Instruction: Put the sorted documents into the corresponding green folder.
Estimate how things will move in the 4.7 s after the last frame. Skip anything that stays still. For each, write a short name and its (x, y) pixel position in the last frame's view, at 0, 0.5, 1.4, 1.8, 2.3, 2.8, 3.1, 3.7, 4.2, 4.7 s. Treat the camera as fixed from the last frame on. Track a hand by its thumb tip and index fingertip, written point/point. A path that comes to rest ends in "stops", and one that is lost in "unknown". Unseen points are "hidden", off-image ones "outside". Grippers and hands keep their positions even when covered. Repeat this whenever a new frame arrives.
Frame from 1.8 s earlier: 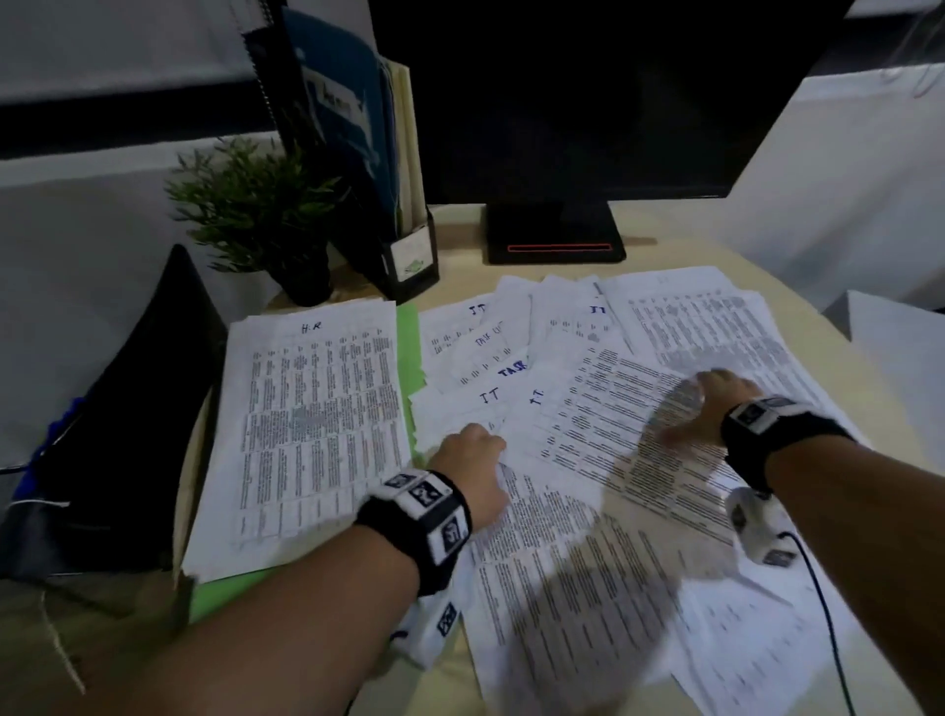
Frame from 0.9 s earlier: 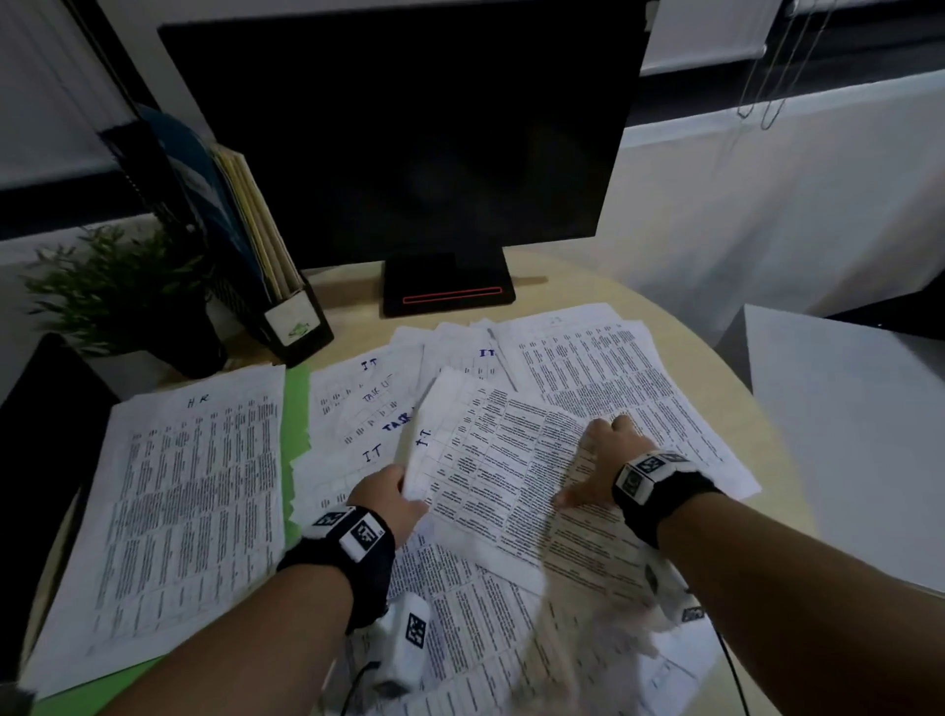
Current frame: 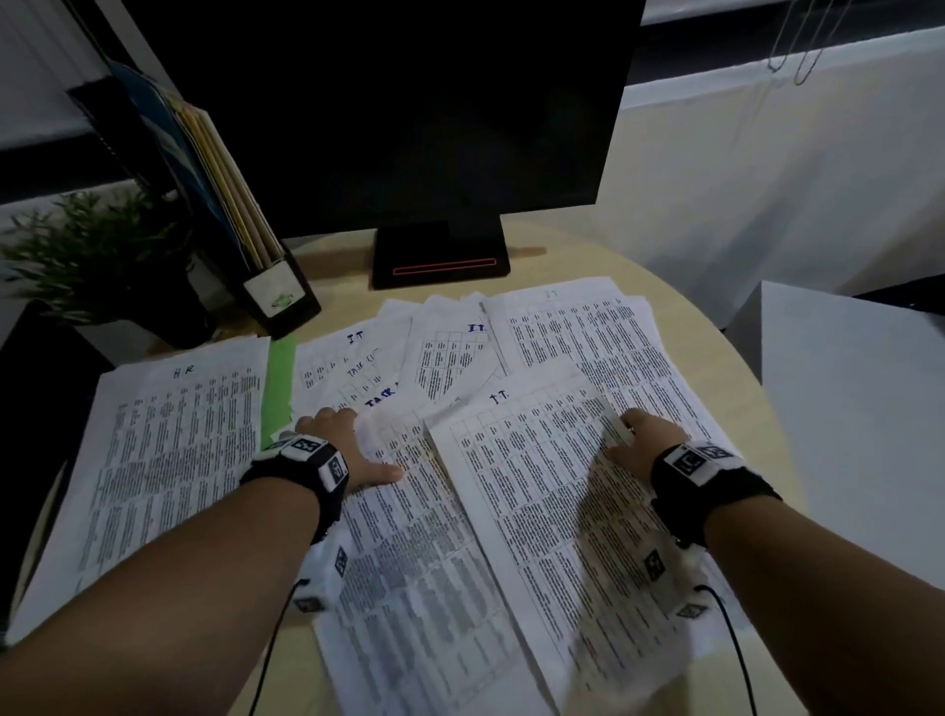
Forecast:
stack of printed IT sheets: (569, 517) (504, 527) (478, 476) (480, 466) (481, 451) (478, 451) (478, 455) (459, 451) (463, 461) (461, 463)
printed table sheet: (413, 576) (407, 638) hidden hidden hidden hidden hidden hidden hidden hidden
printed sheet with faint IT heading: (591, 351) (591, 351) (591, 351) (591, 351) (602, 377) (600, 376) (604, 372) (655, 295) (623, 292) (604, 391)
left hand: (403, 471)/(349, 411) (404, 403)/(409, 409) (421, 452)/(386, 437) (402, 457)/(397, 450) (421, 457)/(402, 451) (412, 456)/(402, 453) (412, 457)/(404, 453) (384, 462)/(382, 418) (385, 463)/(398, 435) (387, 464)/(401, 440)
right hand: (610, 448)/(620, 432) (554, 451)/(570, 448) (536, 417)/(539, 409) (618, 397)/(683, 383) (641, 450)/(699, 421) (678, 421)/(694, 415) (683, 417)/(695, 427) (774, 367)/(777, 366) (742, 369)/(733, 374) (713, 441)/(710, 441)

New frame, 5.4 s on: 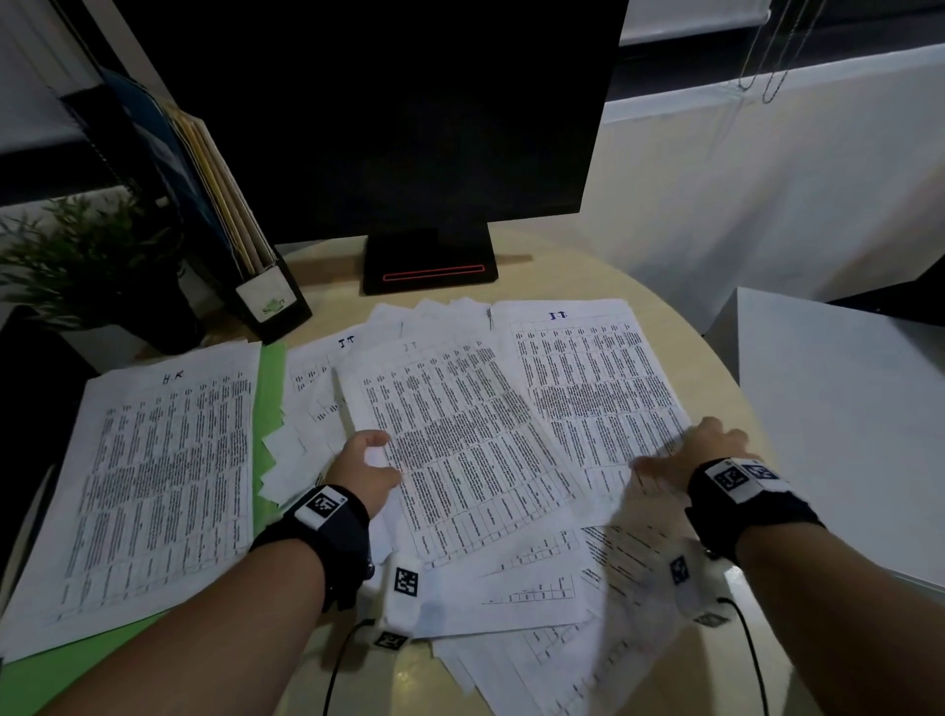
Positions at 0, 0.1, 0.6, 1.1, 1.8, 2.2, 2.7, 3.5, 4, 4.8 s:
stack of printed IT sheets: (458, 465) (458, 466) (464, 471) (451, 547) (431, 494) (461, 463) (464, 470) (440, 498) (459, 516) (462, 527)
printed sheet with faint IT heading: (455, 435) (451, 437) (464, 454) hidden hidden hidden hidden hidden hidden hidden
printed sheet marked IT: (594, 399) (594, 399) (648, 280) (488, 457) (519, 426) (461, 434) (460, 443) hidden hidden hidden
printed sheets with faint IT heading: hidden hidden (598, 385) (598, 385) (598, 385) (598, 385) (584, 400) (559, 351) (495, 498) (505, 474)
left hand: (396, 470)/(389, 438) (388, 470)/(397, 443) (384, 476)/(404, 448) (413, 446)/(405, 470) (405, 450)/(369, 437) (382, 467)/(358, 447) (396, 476)/(362, 447) (386, 478)/(400, 451) (409, 487)/(392, 498) (398, 460)/(404, 459)
right hand: (632, 460)/(704, 435) (637, 470)/(697, 448) (738, 337)/(743, 338) (586, 456)/(597, 455) (606, 465)/(612, 473) (612, 457)/(682, 439) (656, 432)/(672, 441) (661, 377)/(674, 389) (587, 497)/(591, 503) (610, 490)/(615, 496)

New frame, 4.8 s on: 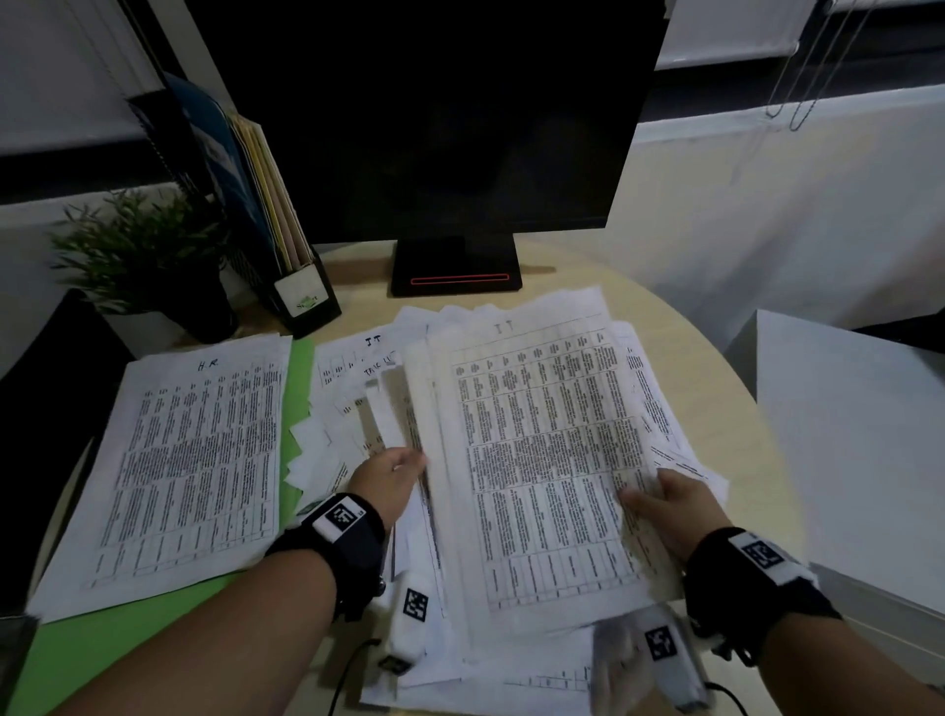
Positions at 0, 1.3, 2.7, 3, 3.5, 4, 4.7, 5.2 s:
stack of printed IT sheets: (480, 524) (485, 528) (482, 530) (484, 532) (473, 526) (473, 519) (463, 506) (452, 504)
printed sheets with faint IT heading: (543, 461) (551, 488) (544, 509) (522, 506) (474, 524) (472, 516) (463, 499) hidden
printed table sheet: (655, 461) (655, 461) (655, 461) (655, 461) (605, 460) (611, 470) (608, 354) (467, 473)
left hand: (421, 455)/(427, 455) (429, 453)/(427, 463) (418, 467)/(375, 433) (413, 467)/(401, 454) (396, 488)/(357, 447) (391, 489)/(355, 450) (391, 472)/(371, 412) (384, 484)/(361, 466)
right hand: (627, 497)/(633, 503) (636, 529)/(641, 529) (635, 531)/(622, 501) (629, 548)/(625, 547) (604, 477)/(633, 455) (634, 485)/(657, 471) (699, 386)/(708, 406) (546, 478)/(559, 497)

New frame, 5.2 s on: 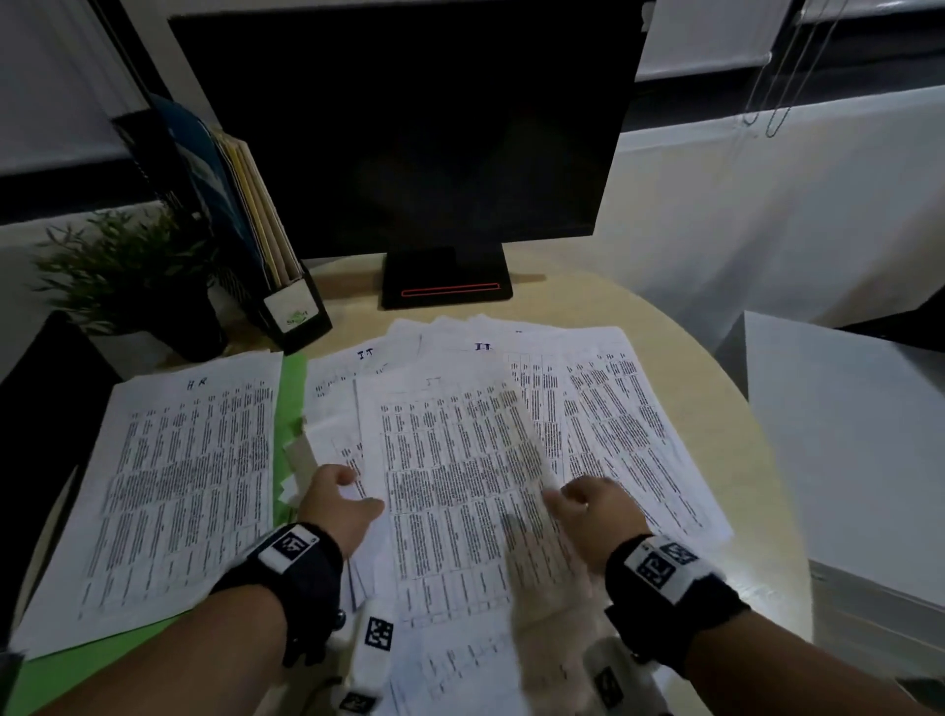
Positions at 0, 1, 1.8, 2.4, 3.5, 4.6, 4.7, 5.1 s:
stack of printed IT sheets: (450, 517) (410, 505) (427, 521) (424, 522) (429, 516) (391, 546) (379, 548) (425, 541)
printed table sheet: (465, 484) (402, 492) hidden hidden hidden hidden hidden hidden
printed sheet marked IT: (549, 406) (551, 373) (426, 516) (423, 517) hidden hidden hidden hidden
printed sheet marked IT: hidden hidden (541, 438) (593, 361) (430, 508) (382, 524) (373, 525) hidden
printed sheet marked IT: hidden hidden hidden hidden (575, 442) (512, 442) (493, 457) (476, 495)
left hand: (380, 498)/(356, 481) (338, 499)/(342, 471) (369, 513)/(314, 452) (363, 508)/(362, 470) (364, 507)/(311, 442) (358, 457)/(373, 470) (348, 450)/(374, 471) (372, 486)/(371, 487)
right hand: (544, 486)/(558, 505) (627, 382)/(627, 380) (531, 480)/(591, 456) (634, 399)/(649, 398) (572, 522)/(640, 464) (577, 447)/(584, 448) (558, 473)/(566, 476) (540, 505)/(552, 516)

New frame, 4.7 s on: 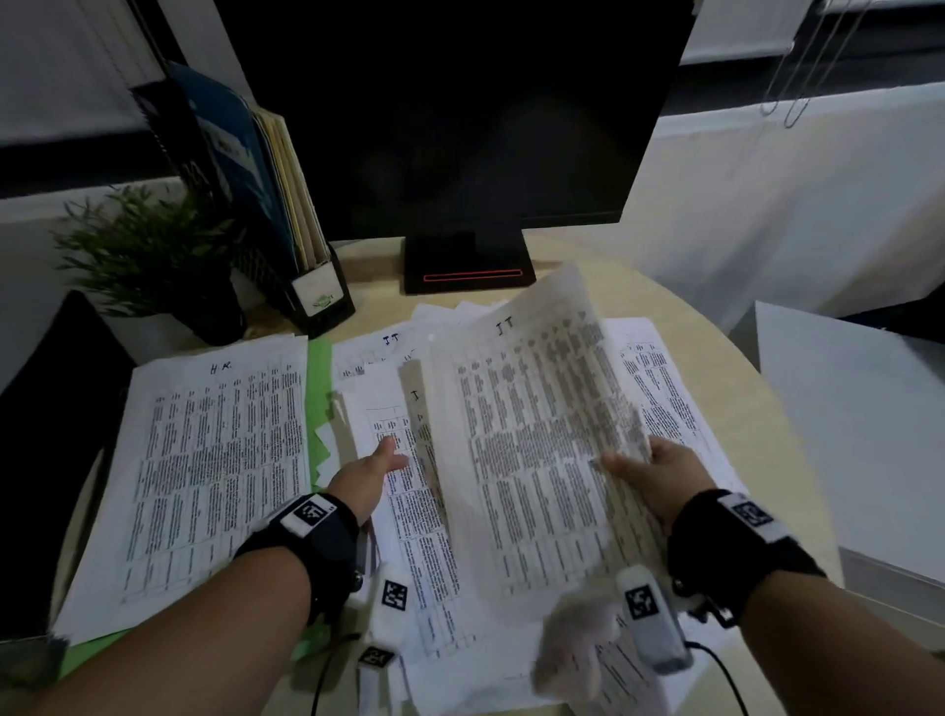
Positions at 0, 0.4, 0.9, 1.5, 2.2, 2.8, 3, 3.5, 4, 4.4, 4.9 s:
stack of printed IT sheets: (421, 531) (465, 524) (451, 513) (453, 536) (495, 495) (492, 494) (493, 501) (471, 540) (455, 521) (487, 490) (486, 488)
printed sheet marked IT: (534, 443) (516, 480) (591, 468) (541, 498) (498, 486) (492, 487) (493, 493) hidden hidden hidden hidden
printed sheet marked IT: hidden (653, 410) (653, 410) (653, 410) (625, 419) (635, 401) (692, 292) (518, 459) (565, 454) (491, 478) (491, 480)
printed sheet with faint IT heading: hidden hidden hidden hidden hidden hidden (641, 399) (641, 399) (641, 399) (641, 399) (621, 412)
left hand: (389, 435)/(411, 456) (412, 471)/(409, 472) (396, 479)/(381, 444) (421, 467)/(396, 491) (421, 475)/(369, 436) (419, 485)/(424, 449) (417, 484)/(422, 449) (429, 443)/(427, 459) (419, 471)/(391, 445) (436, 475)/(391, 437) (428, 474)/(372, 407)
right hand: (600, 459)/(610, 461) (582, 490)/(593, 500) (657, 489)/(661, 488) (612, 505)/(616, 506) (629, 460)/(685, 444) (721, 420)/(740, 437) (773, 338)/(788, 365) (611, 481)/(625, 503) (666, 480)/(663, 484) (651, 452)/(715, 450) (654, 490)/(715, 484)

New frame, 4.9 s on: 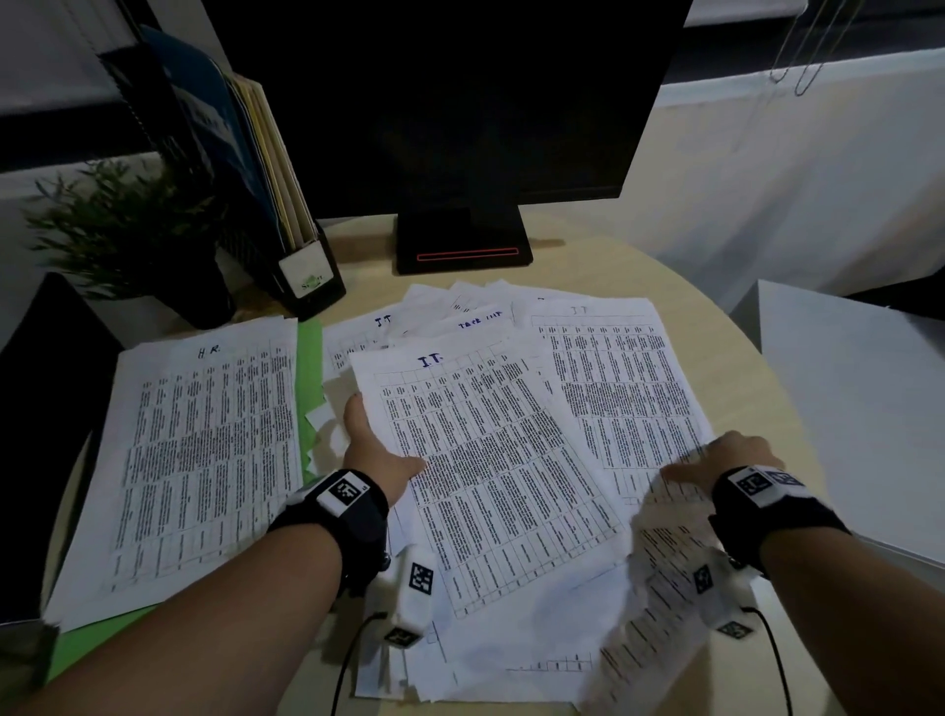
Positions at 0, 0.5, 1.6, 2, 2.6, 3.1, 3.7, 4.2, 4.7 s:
stack of printed IT sheets: (480, 472) (481, 474) (483, 477) (477, 480) (471, 503) (473, 505) (424, 506) (493, 486) (493, 486)
printed sheet with faint IT heading: (613, 399) (622, 399) (642, 393) (703, 302) (521, 464) (519, 461) (527, 451) (503, 475) (500, 475)
printed sheet marked IT: hidden hidden hidden (635, 388) (635, 388) (635, 388) (635, 388) (621, 403) (622, 402)
left hand: (420, 459)/(363, 391) (412, 460)/(403, 414) (410, 458)/(401, 413) (409, 463)/(413, 420) (422, 464)/(418, 456) (426, 465)/(411, 457) (423, 448)/(400, 459) stops
right hand: (651, 473)/(713, 467) (667, 472)/(715, 479) (722, 436)/(726, 448) (788, 361)/(786, 361) (616, 477)/(627, 485) (617, 468)/(639, 499) (626, 474)/(620, 478) (651, 485)/(708, 470) (704, 434)/(722, 460)

